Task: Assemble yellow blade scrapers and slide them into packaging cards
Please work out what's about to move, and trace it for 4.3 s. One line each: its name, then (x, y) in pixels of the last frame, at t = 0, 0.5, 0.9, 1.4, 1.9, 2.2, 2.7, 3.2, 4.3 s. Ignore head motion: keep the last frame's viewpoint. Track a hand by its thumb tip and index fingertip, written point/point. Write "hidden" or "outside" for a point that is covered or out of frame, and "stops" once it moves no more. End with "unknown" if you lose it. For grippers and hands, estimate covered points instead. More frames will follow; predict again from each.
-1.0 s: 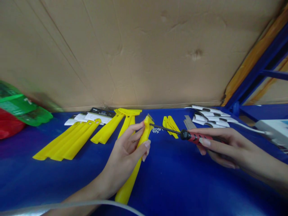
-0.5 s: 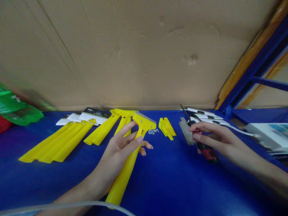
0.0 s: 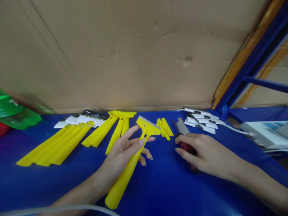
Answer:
yellow blade scraper: (131, 161) (149, 146) (167, 143) (171, 139) (147, 150) (141, 154) (142, 150) (142, 144) (143, 148)
red and black screwdriver: (184, 147) (192, 152) stops
black and white packaging card: (201, 113) (200, 111) (196, 112) (205, 104) (175, 129) (167, 133) (168, 131) (169, 131) (167, 129)
left hand: (150, 139)/(138, 124) (165, 126)/(156, 115) (184, 125)/(174, 114) (186, 121)/(165, 105) (163, 120)/(162, 127) (162, 128)/(159, 131) (162, 127)/(159, 131) (160, 126)/(158, 124) (157, 123)/(158, 122)
right hand: (176, 148)/(176, 149) (201, 112)/(197, 108) (204, 116)/(199, 109) (213, 109)/(206, 107) (191, 133)/(185, 135) (182, 132)/(187, 116) (185, 131)/(185, 123) (186, 136)/(189, 132) (184, 149)/(188, 135)

